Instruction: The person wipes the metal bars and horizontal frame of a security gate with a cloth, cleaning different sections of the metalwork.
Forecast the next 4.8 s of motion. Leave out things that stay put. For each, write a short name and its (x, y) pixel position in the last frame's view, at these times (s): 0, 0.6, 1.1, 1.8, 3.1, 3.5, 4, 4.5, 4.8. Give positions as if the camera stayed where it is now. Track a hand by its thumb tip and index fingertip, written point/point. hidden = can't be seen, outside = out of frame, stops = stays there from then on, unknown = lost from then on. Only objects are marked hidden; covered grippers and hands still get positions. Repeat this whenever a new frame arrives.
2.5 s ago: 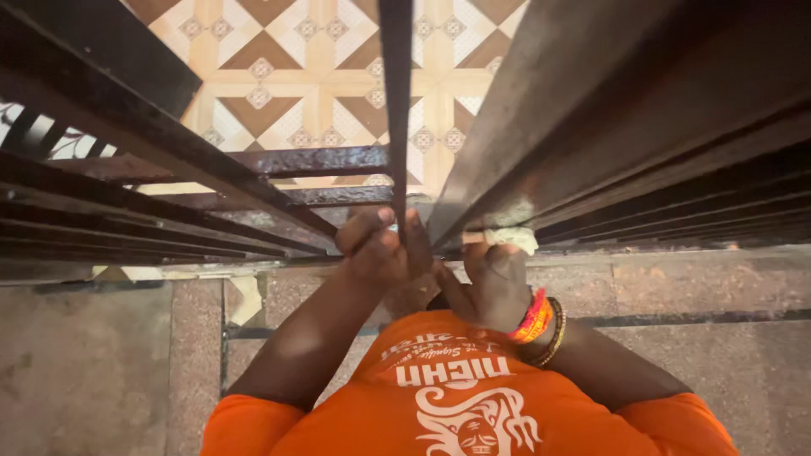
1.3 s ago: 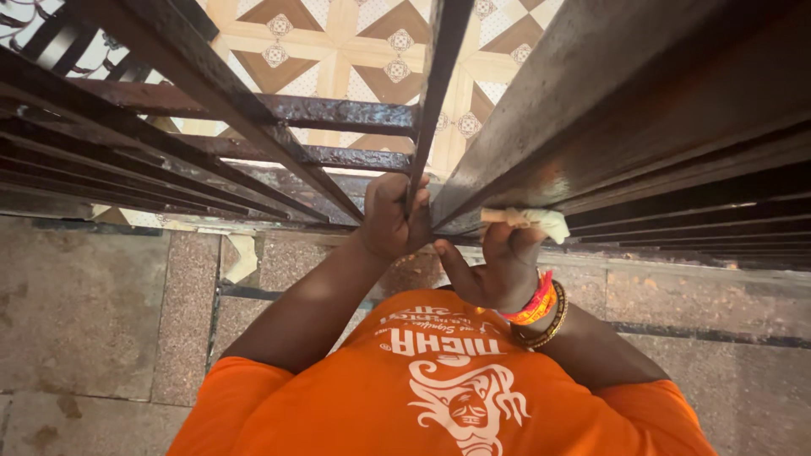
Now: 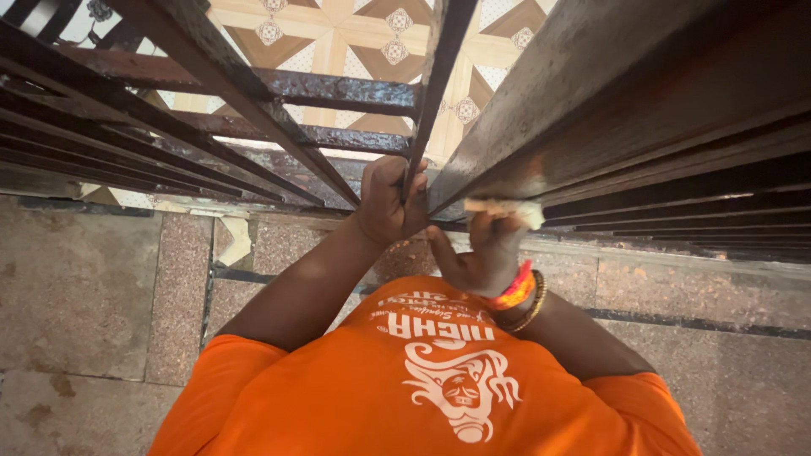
small cream cloth: (509, 209) (506, 204) (502, 184) (483, 176) (453, 187) (465, 152) (448, 179) (437, 163) (500, 119)
left hand: (424, 177)/(414, 163) (421, 170)/(413, 159) (423, 162)/(413, 145) (416, 152)/(415, 143) (411, 141)/(411, 139) (410, 146)/(408, 143) (407, 140)/(408, 139) (404, 138)/(406, 134) (403, 132)/(405, 133)
right hand: (439, 232)/(500, 207) (441, 231)/(468, 208) (434, 223)/(485, 184) (423, 213)/(478, 182) (421, 230)/(450, 189) (421, 209)/(455, 158) (442, 239)/(416, 183) (423, 228)/(421, 167) (471, 159)/(533, 112)

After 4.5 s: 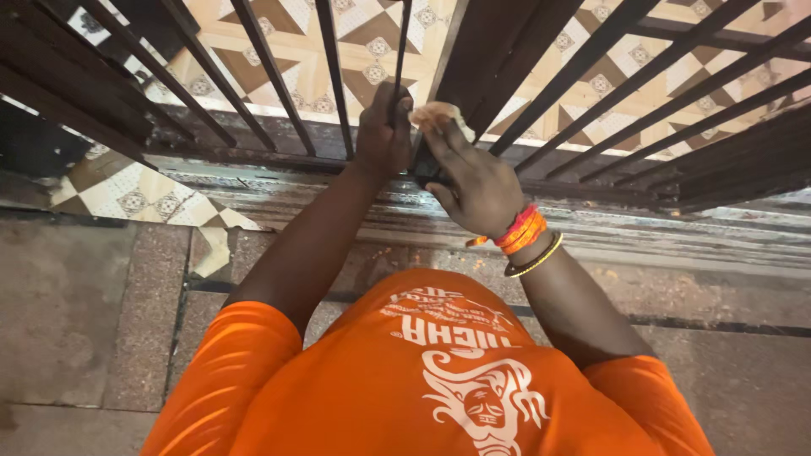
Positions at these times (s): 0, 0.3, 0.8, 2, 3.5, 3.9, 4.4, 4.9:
small cream cloth: (441, 117) (509, 56) (481, 149) hidden (490, 196) (534, 88) hidden hidden
left hand: (406, 97)/(407, 95) (404, 95)/(405, 98) (401, 101)/(400, 104) (400, 119)/(401, 116) (403, 191)/(384, 165) (392, 160)/(358, 125) (377, 130)/(374, 130) (379, 138)/(372, 136)
right hand: (425, 187)/(427, 117) (477, 107)/(544, 38) (456, 171)/(503, 127) (481, 123)/(528, 77) (470, 222)/(480, 203) (517, 160)/(538, 105) (491, 142)/(491, 98) (440, 200)/(443, 168)

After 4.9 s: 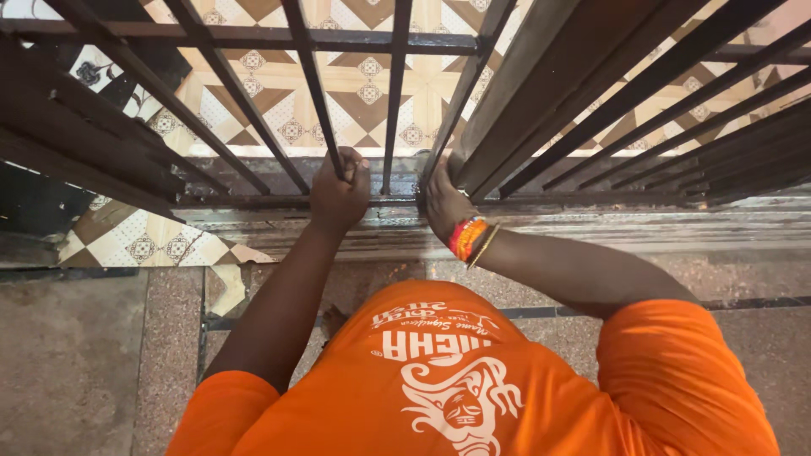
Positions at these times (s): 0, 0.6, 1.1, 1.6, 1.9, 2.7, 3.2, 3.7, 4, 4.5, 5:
small cream cloth: hidden (434, 183) (441, 205) (490, 208) (595, 202) (499, 202) (413, 187) (424, 146) (427, 128) (458, 89) (473, 91)
right hand: (432, 213)/(431, 182) (441, 230)/(433, 208) (433, 226)/(444, 217) (501, 204)/(504, 213) (612, 198)/(597, 207) (496, 199)/(506, 200) (406, 199)/(417, 200) (414, 147)/(442, 135) (422, 135)/(454, 103) (442, 86)/(445, 60) (467, 88)/(460, 62)

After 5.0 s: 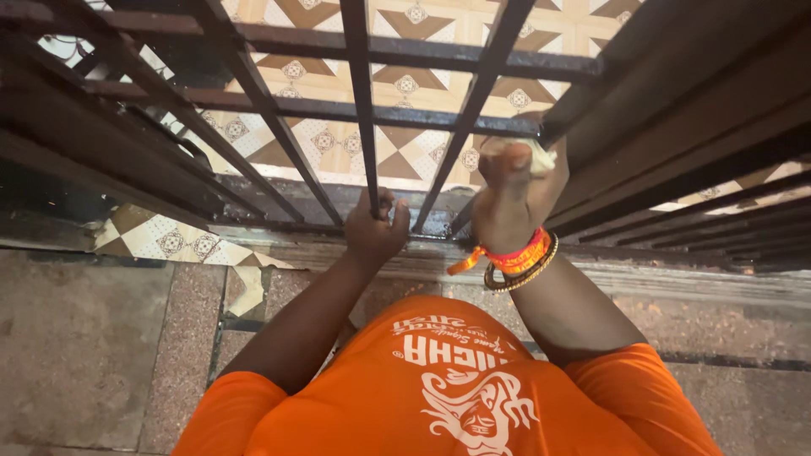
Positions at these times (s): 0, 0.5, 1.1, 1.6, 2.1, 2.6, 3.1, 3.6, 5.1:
small cream cloth: (526, 156) (519, 170) (513, 200) (562, 179) (491, 224) (568, 194) (617, 174) (546, 206) (607, 179)
left hand: (401, 202)/(388, 200) (428, 197)/(421, 190) (454, 223)/(457, 212) (436, 233)/(437, 217) (434, 226)/(431, 215) (463, 228)/(465, 219) (469, 224)/(463, 221) (468, 225)/(463, 223) (476, 223)/(466, 221)
right hand: (523, 156)/(513, 125) (507, 170)/(509, 155) (492, 189)/(499, 182) (529, 165)/(554, 139) (474, 214)/(482, 195) (548, 176)/(555, 164) (589, 165)/(630, 125) (524, 202)/(541, 173) (572, 168)/(589, 146)

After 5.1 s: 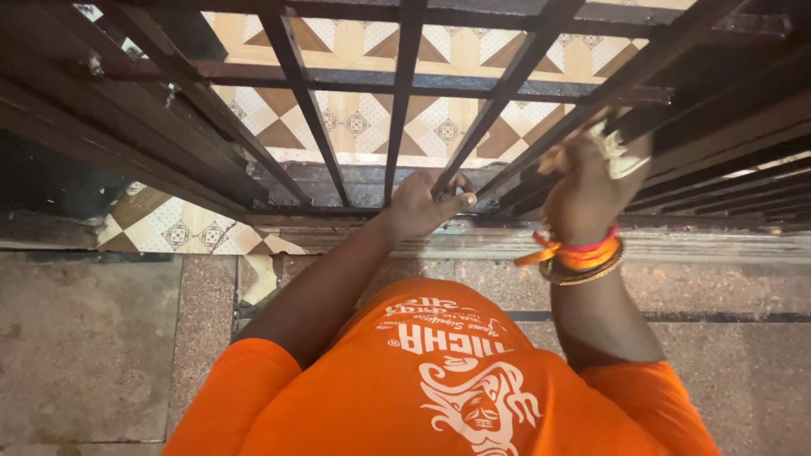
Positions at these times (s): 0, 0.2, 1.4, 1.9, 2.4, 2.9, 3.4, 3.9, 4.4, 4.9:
small cream cloth: (613, 152) (582, 162) (665, 103) (545, 160) (524, 187) (541, 181) (517, 182) (576, 126) (501, 181) (535, 156)
left hand: (476, 201)/(466, 198) (474, 201)/(467, 196) (467, 196)/(459, 193) (466, 194)/(458, 189) (453, 192)/(439, 156) (351, 192)/(328, 178) (383, 165)/(390, 167) (336, 109)/(367, 124) (372, 120)/(360, 132) (394, 130)/(379, 148)
right hand: (576, 141)/(595, 118) (553, 151)/(572, 128) (627, 108)/(647, 49) (523, 154)/(537, 130) (506, 178)/(522, 156) (550, 150)/(571, 119) (475, 162)/(487, 169) (535, 102)/(537, 117) (469, 164)/(481, 184) (489, 149)/(514, 151)

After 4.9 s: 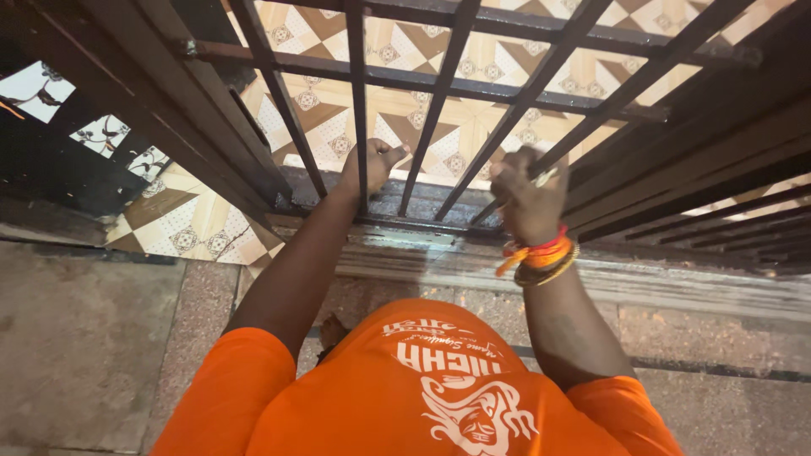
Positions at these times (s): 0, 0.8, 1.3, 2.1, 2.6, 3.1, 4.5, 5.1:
small cream cloth: (539, 175) (508, 192) (594, 138) (561, 165) (571, 149) (495, 205) (502, 200) (483, 207)
right hand: (497, 166)/(519, 169) (472, 182)/(489, 194) (537, 128)/(567, 124) (513, 155)/(538, 168) (521, 146)/(539, 150) (466, 192)/(478, 208) (472, 189)/(483, 202) (459, 201)/(463, 195)

